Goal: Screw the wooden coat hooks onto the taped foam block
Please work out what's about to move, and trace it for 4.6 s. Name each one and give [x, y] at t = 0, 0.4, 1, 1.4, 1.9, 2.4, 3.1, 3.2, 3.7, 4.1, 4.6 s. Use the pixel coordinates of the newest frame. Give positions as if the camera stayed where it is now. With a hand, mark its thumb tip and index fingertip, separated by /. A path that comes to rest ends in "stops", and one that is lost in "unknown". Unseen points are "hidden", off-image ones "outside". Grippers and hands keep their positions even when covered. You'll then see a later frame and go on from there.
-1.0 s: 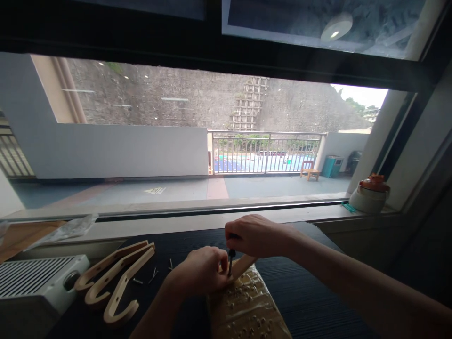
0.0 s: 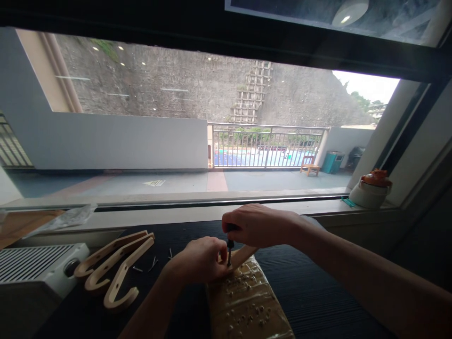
right hand: [232, 235]/[230, 235] [229, 237]/[229, 236] [224, 231]/[228, 233] [223, 232]/[230, 233] [227, 229]/[236, 233] [230, 235]/[231, 237] [229, 235]/[232, 236] [229, 235]/[233, 235] [229, 237]/[232, 238] [230, 236]/[232, 231] [227, 232]/[233, 234]

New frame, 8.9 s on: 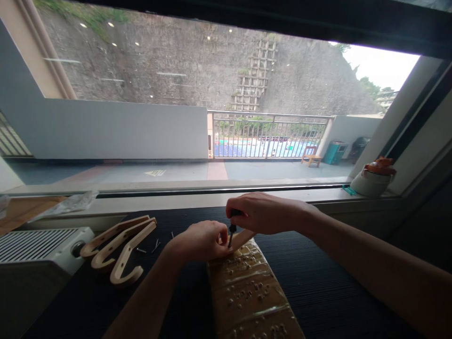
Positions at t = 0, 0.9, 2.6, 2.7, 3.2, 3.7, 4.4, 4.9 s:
black-handled screwdriver: [232, 227] [233, 226] [246, 200] [246, 205] [241, 213] [236, 221] [232, 231] [230, 232]
wooden coat hook: [236, 242] [236, 243] [225, 253] [225, 257] [231, 257] [221, 249] [227, 255] [229, 256]
taped foam block: [249, 291] [249, 291] [240, 259] [239, 260] [230, 248] [235, 248] [251, 289] [251, 289]
left hand: [230, 249]/[225, 251] [230, 250]/[225, 249] [211, 279]/[218, 239] [208, 283]/[215, 239] [211, 272]/[217, 245] [215, 263]/[224, 237] [224, 256]/[219, 253] [223, 257]/[220, 261]
right hand: [235, 221]/[234, 221] [231, 217]/[235, 218] [245, 198]/[247, 197] [246, 202]/[247, 201] unknown

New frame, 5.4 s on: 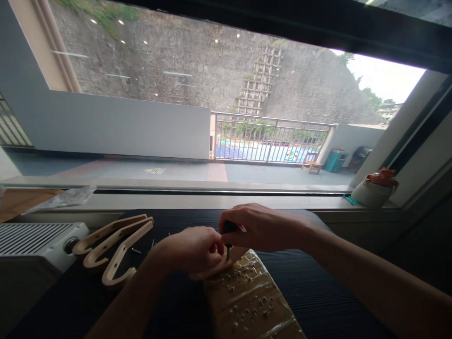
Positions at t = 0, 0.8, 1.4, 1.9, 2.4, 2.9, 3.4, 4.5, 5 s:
wooden coat hook: [226, 263] [227, 260] [228, 259] [228, 260] [230, 257] stops
left hand: [218, 257]/[217, 265] [219, 262]/[220, 268] [219, 258]/[222, 266] [221, 260]/[222, 267] [223, 261]/[222, 267] [221, 262]/[223, 266] [225, 262]/[219, 267] stops
right hand: [225, 241]/[225, 238] [231, 235]/[230, 233] [232, 233]/[234, 231] [226, 228]/[233, 226] [229, 231]/[235, 230] [234, 229]/[238, 231] [235, 232]/[236, 232] [233, 226]/[233, 230] [236, 230]/[233, 234]

